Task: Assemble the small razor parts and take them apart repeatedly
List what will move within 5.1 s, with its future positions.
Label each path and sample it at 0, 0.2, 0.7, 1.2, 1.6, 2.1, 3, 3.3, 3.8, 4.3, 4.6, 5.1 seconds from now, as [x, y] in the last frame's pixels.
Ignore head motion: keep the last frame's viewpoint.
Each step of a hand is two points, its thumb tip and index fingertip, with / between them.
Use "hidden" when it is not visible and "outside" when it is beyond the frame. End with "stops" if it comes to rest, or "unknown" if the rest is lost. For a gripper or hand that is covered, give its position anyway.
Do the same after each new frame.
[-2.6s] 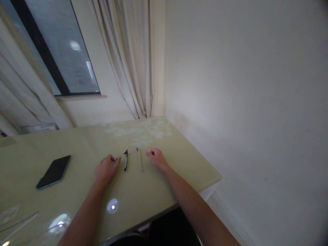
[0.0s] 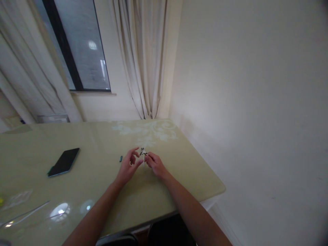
black and silver razor handle: [146, 155] [145, 157] [146, 159] [146, 159] [145, 160] [146, 161] [147, 160] [148, 158] [173, 146] [174, 146] [174, 146] [166, 150]
green and black razor cartridge: [141, 153] [140, 155] [141, 158] [142, 158] [143, 159] [142, 159] [142, 160] [142, 158] [161, 152] [163, 153] stops
left hand: [141, 158]/[139, 150] [141, 159]/[141, 149] [142, 162]/[143, 153] [142, 163]/[143, 155] [143, 163]/[143, 155] [143, 164]/[143, 155] [143, 165]/[144, 156] [142, 163]/[142, 154] [160, 156]/[161, 151] [163, 156]/[162, 150] [144, 149]/[143, 150] [122, 161]/[120, 154]
right hand: [146, 156]/[146, 162] [146, 156]/[145, 164] [146, 157]/[148, 166] [146, 157]/[148, 167] [146, 157]/[145, 167] [146, 157]/[145, 166] [146, 157]/[150, 166] [149, 154]/[150, 164] [176, 141]/[169, 150] unknown

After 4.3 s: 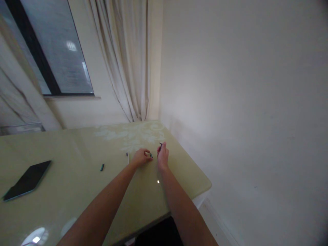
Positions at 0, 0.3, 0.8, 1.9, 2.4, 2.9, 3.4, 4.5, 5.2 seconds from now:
black and silver razor handle: [159, 147] [160, 147] [151, 151] [138, 162] [138, 161] [138, 161] [137, 162] [140, 161] [137, 165]
green and black razor cartridge: [102, 167] [102, 167] [102, 167] [128, 166] [129, 167] [131, 167] [127, 166] [128, 165] hidden
left hand: [151, 159]/[150, 153] [129, 153]/[130, 155] [106, 169]/[103, 162] [132, 171]/[129, 162] [133, 169]/[130, 161] [134, 170]/[133, 163] [131, 169]/[130, 162] [131, 168]/[130, 162] [130, 169]/[133, 171]

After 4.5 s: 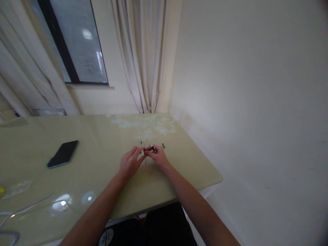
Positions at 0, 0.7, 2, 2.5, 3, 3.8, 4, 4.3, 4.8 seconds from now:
black and silver razor handle: [153, 149] [152, 153] [146, 152] stops
left hand: [145, 154]/[145, 149] [146, 155]/[146, 158] [143, 155]/[144, 146] [143, 156]/[144, 147] [143, 156]/[144, 147] [144, 159]/[145, 151] stops
right hand: [144, 152]/[145, 151] [144, 154]/[146, 155] [146, 153]/[143, 160] [147, 152]/[145, 159] stops

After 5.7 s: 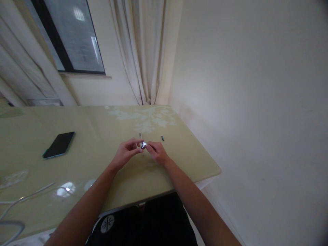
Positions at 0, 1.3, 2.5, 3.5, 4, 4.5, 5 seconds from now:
black and silver razor handle: [146, 145] [147, 147] [145, 150] [145, 148] [145, 148] [146, 147] [157, 135]
green and black razor cartridge: [142, 145] [142, 147] [141, 150] [140, 149] [141, 149] [142, 148] [153, 133]
right hand: [146, 146]/[142, 150] [146, 149]/[143, 152] [145, 152]/[140, 154] [144, 151]/[141, 153] [144, 149]/[141, 153] [144, 149]/[143, 153] [156, 137]/[154, 137]

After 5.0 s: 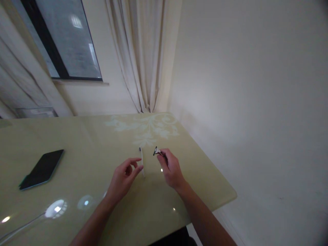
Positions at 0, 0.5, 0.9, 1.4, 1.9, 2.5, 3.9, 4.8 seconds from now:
black and silver razor handle: [160, 153] [175, 146] [174, 148] hidden hidden [175, 152] stops
green and black razor cartridge: [165, 153] [165, 153] [165, 153] [165, 152] [156, 159] [142, 162] [146, 168] [137, 157]
green and black razor cartridge: [155, 150] [170, 142] [170, 143] hidden hidden [171, 143] stops
white toothbrush with dark bristles: [142, 163] [145, 161] [150, 157] [181, 143] [177, 144] [150, 154] [152, 152] [150, 151]
left hand: [142, 167]/[140, 161] [141, 171]/[138, 178] [144, 170]/[139, 177] [165, 156]/[163, 160] [157, 162]/[155, 158] [141, 165]/[140, 159] [147, 172]/[146, 161] [140, 162]/[137, 154]
right hand: [159, 155]/[156, 155] [172, 147]/[172, 147] [171, 147]/[173, 149] [172, 142]/[169, 153] [169, 145]/[169, 154] [142, 158]/[141, 164] [143, 164]/[145, 167] [150, 154]/[148, 162]

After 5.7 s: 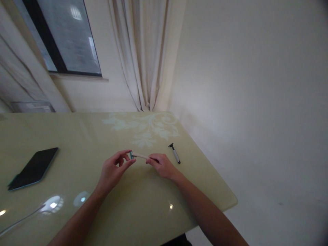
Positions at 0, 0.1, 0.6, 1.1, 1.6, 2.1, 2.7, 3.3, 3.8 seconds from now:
right hand: [147, 160]/[148, 166] [147, 160]/[148, 165] [146, 162]/[148, 167] [146, 161]/[148, 167] [146, 162]/[146, 166] [146, 162]/[147, 166] [146, 161]/[146, 165] [147, 160]/[145, 164] [149, 158]/[146, 150]

